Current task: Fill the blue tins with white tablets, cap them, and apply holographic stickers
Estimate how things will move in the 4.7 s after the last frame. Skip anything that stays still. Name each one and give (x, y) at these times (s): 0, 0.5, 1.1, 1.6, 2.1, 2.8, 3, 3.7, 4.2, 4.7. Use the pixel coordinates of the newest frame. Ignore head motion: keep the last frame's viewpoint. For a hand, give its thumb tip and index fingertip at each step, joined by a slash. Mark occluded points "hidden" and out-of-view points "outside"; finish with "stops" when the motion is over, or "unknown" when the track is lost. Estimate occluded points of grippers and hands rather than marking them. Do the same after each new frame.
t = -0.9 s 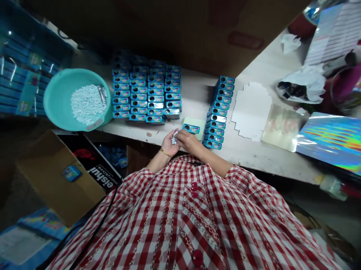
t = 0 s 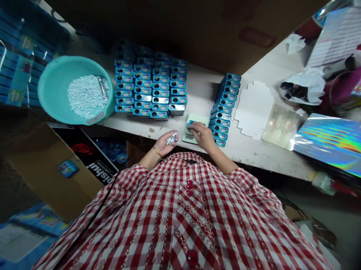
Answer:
handful of white tablets: (172, 139) (175, 138) (179, 136) (172, 138) (167, 147) (169, 146) (172, 145) (171, 148) (179, 137) (176, 139)
left hand: (174, 134)/(176, 131) (171, 139)/(176, 137) (179, 130)/(183, 128) (173, 133)/(178, 130) (169, 142)/(173, 139) (169, 141)/(173, 138) (172, 139)/(177, 136) (173, 141)/(176, 139) (180, 131)/(186, 128) (177, 134)/(182, 130)
right hand: (190, 131)/(185, 128) (170, 148)/(168, 147) (185, 132)/(181, 132) (194, 126)/(188, 126) (187, 151)/(183, 151) (197, 126)/(194, 125) (185, 134)/(183, 132) (175, 147)/(172, 147) (193, 126)/(190, 125) (200, 122)/(198, 123)

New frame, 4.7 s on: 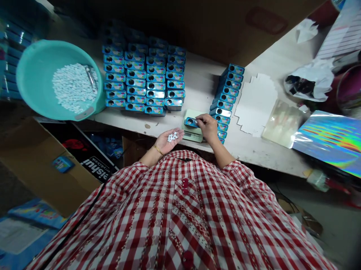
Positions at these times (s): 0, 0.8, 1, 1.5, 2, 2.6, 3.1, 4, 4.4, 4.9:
blue tin: (193, 123) (194, 122) (194, 122) (185, 127) (186, 126) (193, 122) stops
handful of white tablets: (173, 137) (164, 141) (165, 141) (171, 129) (173, 130) (167, 138) (167, 149) (171, 139) (172, 137) (163, 148)
left hand: (173, 131)/(179, 127) (167, 138)/(169, 132) (168, 138)/(169, 134) (170, 121)/(175, 122) (174, 121)/(178, 122) (170, 135)/(173, 130) (170, 150)/(172, 144) (174, 140)/(178, 132) (175, 134)/(179, 128) (165, 137)/(168, 137)
right hand: (199, 119)/(196, 119) (197, 127)/(199, 116) (196, 129)/(197, 117) (189, 131)/(186, 118) (191, 133)/(188, 122) (191, 130)/(189, 122) (168, 151)/(165, 147) (179, 136)/(176, 135) (188, 125)/(183, 123) (168, 146)/(165, 146)

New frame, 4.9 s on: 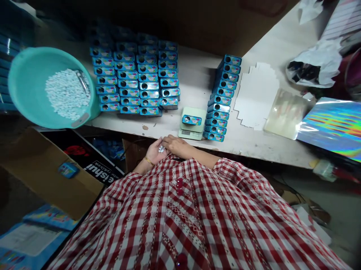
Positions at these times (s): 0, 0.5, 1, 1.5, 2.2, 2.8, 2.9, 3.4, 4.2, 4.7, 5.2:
blue tin: (192, 120) (192, 120) (192, 120) (192, 120) (186, 118) (168, 110) stops
blue tin: (214, 137) (214, 137) hidden hidden hidden (212, 136) (212, 136) (194, 125) (195, 122) stops
handful of white tablets: (161, 149) (171, 136) (175, 130) (168, 136) (150, 142) (161, 139) (167, 137) (171, 135) (162, 152) (169, 146) (177, 130)
left hand: (163, 138)/(166, 138) (174, 126)/(180, 124) (177, 123)/(182, 121) (167, 128)/(173, 126) (152, 138)/(153, 134) (163, 135)/(165, 131) (168, 135)/(171, 131) (172, 130)/(177, 127) (162, 138)/(170, 138) (170, 134)/(175, 134) (179, 124)/(181, 120)
right hand: (166, 148)/(164, 147) (183, 127)/(179, 127) (189, 120)/(185, 119) (188, 121)/(186, 118) (189, 122)/(186, 114) (209, 138)/(208, 134) (212, 141)/(211, 138) (196, 128)/(193, 128) (165, 151)/(162, 150) (171, 145)/(168, 143) (191, 121)/(188, 121)

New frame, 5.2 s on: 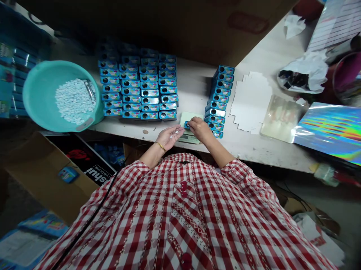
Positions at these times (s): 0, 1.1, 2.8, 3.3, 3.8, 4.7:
handful of white tablets: hidden hidden hidden hidden (106, 119) (168, 147)
left hand: (177, 127)/(179, 124) (161, 138)/(170, 137) (80, 89)/(69, 87) unknown
right hand: (189, 125)/(186, 125) (165, 150)/(162, 150) (195, 152)/(196, 150) (185, 148)/(185, 148) (144, 144)/(143, 143) (172, 146)/(168, 146)

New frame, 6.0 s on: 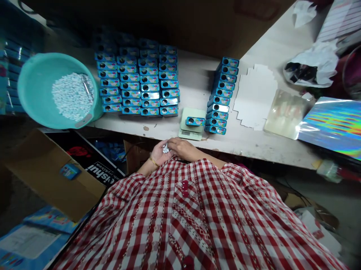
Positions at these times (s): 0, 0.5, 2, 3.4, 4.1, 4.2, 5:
blue tin: (195, 121) (195, 121) (195, 121) (187, 56) stops
blue tin: (215, 130) (215, 130) (215, 130) (215, 130) (215, 129) (213, 129) (190, 123)
handful of white tablets: (166, 149) (171, 139) (165, 138) (145, 141) (164, 136) (165, 138) (164, 140)
left hand: (168, 140)/(171, 138) (170, 133)/(176, 129) (165, 132)/(170, 128) (145, 135)/(147, 133) (166, 129)/(170, 129) (167, 130)/(170, 131) (165, 134)/(169, 132)
right hand: (171, 150)/(168, 150) (192, 123)/(188, 122) (204, 118)/(201, 116) (192, 59)/(188, 49) (216, 132)/(213, 128) (217, 132)/(211, 129) (193, 125)/(189, 125)

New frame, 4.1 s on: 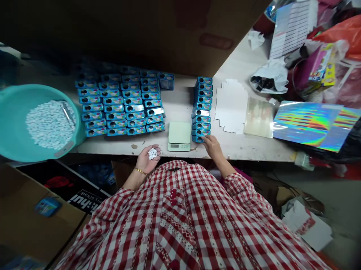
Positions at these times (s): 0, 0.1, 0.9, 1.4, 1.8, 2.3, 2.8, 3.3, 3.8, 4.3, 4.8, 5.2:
blue tin: (200, 140) (198, 140) (176, 137) stops
handful of white tablets: (152, 154) (153, 155) (153, 157) (152, 170) (154, 171) (156, 166) (161, 161) (161, 150) (148, 156) (148, 157) hidden hidden
left hand: (154, 146)/(157, 146) (154, 147)/(157, 148) (153, 151)/(156, 148) (155, 164)/(156, 160) (156, 166)/(159, 159) (157, 163)/(160, 157) (165, 157)/(168, 149) (164, 147)/(166, 140) (150, 151)/(151, 146) (150, 154)/(152, 146) (167, 161)/(170, 155) (167, 168)/(169, 162)
right hand: (202, 142)/(199, 138) (202, 142)/(197, 139) (179, 138)/(176, 138) (156, 166)/(155, 165) (159, 165)/(156, 164) (162, 162)/(157, 160) (166, 159)/(163, 157) (173, 139)/(170, 138) (191, 130)/(186, 130) (195, 130)/(191, 129) (167, 164)/(163, 161) (167, 168)/(164, 166)

